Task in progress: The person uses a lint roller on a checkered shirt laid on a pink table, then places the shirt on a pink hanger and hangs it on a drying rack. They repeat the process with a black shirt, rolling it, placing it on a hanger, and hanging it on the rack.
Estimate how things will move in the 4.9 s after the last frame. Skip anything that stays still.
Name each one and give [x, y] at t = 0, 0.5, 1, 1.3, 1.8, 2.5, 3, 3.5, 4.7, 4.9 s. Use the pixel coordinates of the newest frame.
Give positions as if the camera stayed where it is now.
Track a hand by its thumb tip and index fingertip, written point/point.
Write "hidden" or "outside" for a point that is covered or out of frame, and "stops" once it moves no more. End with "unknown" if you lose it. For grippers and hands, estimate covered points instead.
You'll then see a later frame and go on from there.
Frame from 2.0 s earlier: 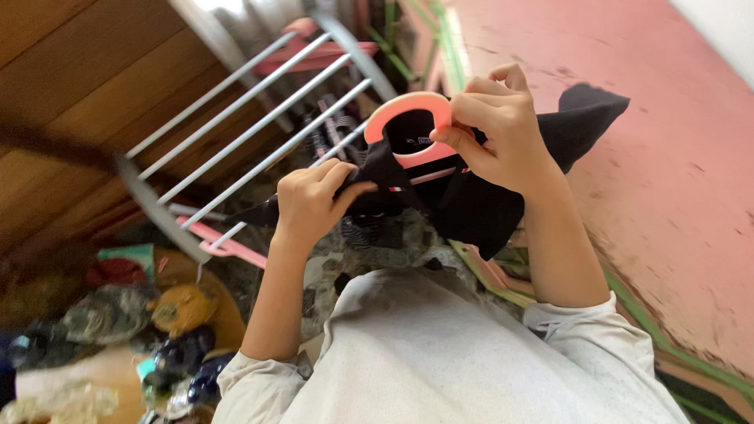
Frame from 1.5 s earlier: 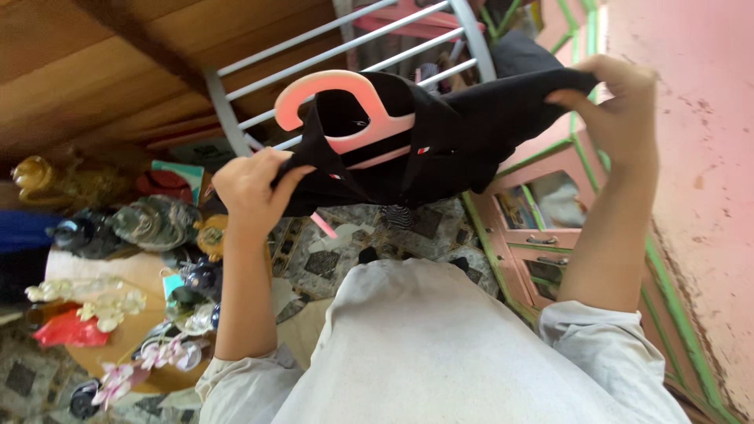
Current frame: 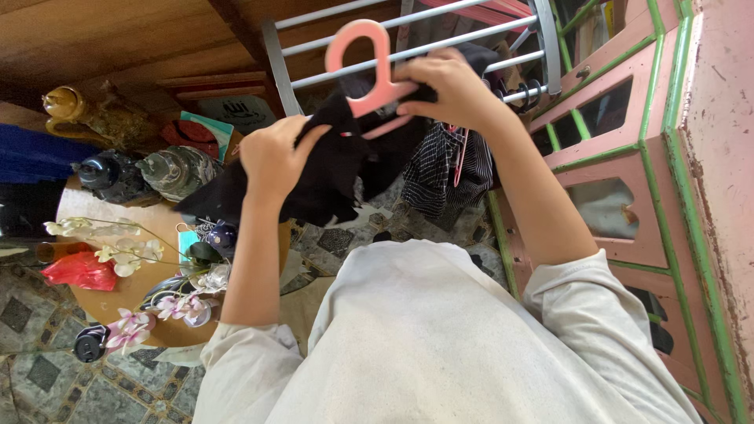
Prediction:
black shirt: [336, 165] [383, 140] [397, 149] [392, 174] [409, 206] [424, 179] [427, 243] [400, 241] [371, 244] [385, 242]
pink plastic hanger: [379, 92] [476, 73] [456, 122] [415, 154] [425, 177] [473, 183] [467, 246] [412, 225] [368, 205] [376, 201]
bunch of empty pink hangers: [374, 184] [374, 184] [374, 184] [374, 184] [374, 184] [374, 184] [315, 177] [317, 192] [312, 183] [312, 183]
left hand: [326, 127]/[311, 124] [333, 167]/[316, 164] [335, 159]/[326, 161] [378, 150]/[375, 155] [391, 144]/[405, 155] [394, 160]/[403, 164] [346, 185]/[344, 183] [313, 201]/[309, 181] [376, 199]/[380, 192] [385, 196]/[385, 197]
right hand: [406, 111]/[401, 71] [489, 84]/[493, 70] [474, 136]/[480, 125] [428, 184]/[424, 167] [422, 193]/[426, 192] [490, 135]/[477, 156] [469, 195]/[461, 218] [409, 196]/[412, 215] [371, 176]/[358, 196] [388, 172]/[370, 184]

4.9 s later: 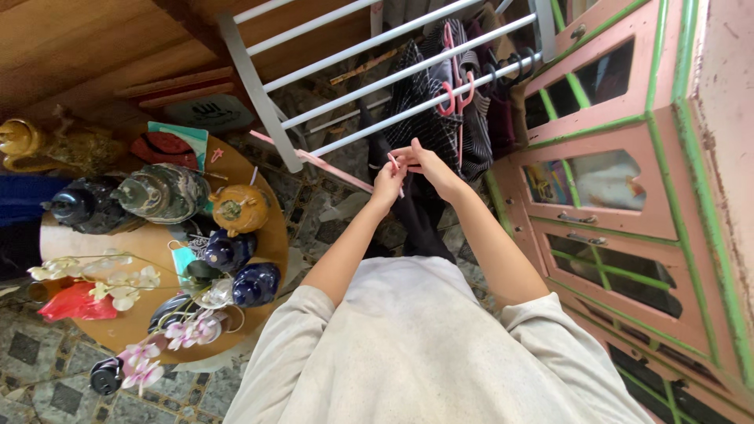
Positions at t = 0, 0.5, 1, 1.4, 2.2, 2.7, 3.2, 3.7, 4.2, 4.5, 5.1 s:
black shirt: [412, 214] [409, 188] [415, 180] [418, 175] [414, 133] [414, 133] [420, 125] [415, 130] [436, 184] stops
pink plastic hanger: [396, 171] [399, 156] [405, 140] [398, 123] [425, 108] [425, 108] [419, 104] [402, 106] [426, 135] stops
checkered shirt: [416, 108] [416, 108] [416, 108] [416, 108] [453, 72] [440, 83] [464, 147] stops
pink plastic hanger: [447, 100] [447, 100] [447, 100] [447, 100] [459, 92] [438, 95] [447, 117] stops
left hand: [406, 165]/[405, 166] [401, 136]/[403, 140] [413, 126]/[407, 127] [401, 119]/[400, 117] [466, 100]/[450, 94] [443, 106]/[428, 90] [423, 101]/[408, 98] [407, 101]/[402, 107] [419, 121]/[402, 108] [431, 145]/[414, 121] [428, 187]/[412, 159]
right hand: [416, 141]/[394, 155] [411, 205]/[420, 181] [431, 202]/[437, 190] [461, 174]/[458, 177] [478, 101]/[483, 104] [473, 88]/[478, 93] [497, 82]/[502, 78] [527, 68]/[533, 66] [539, 94]/[547, 84] [526, 125]/[538, 103] [556, 178]/[574, 155]

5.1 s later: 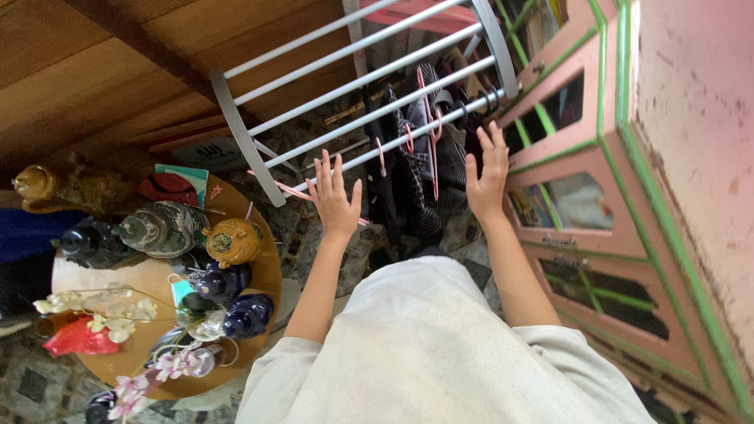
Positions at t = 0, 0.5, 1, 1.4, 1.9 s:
left hand: [359, 182]/[338, 157] [376, 181]/[358, 153] [511, 173]/[512, 137] [684, 185]/[721, 153] outside
right hand: [470, 154]/[481, 129] [505, 162]/[520, 136] [663, 195]/[687, 172] outside outside

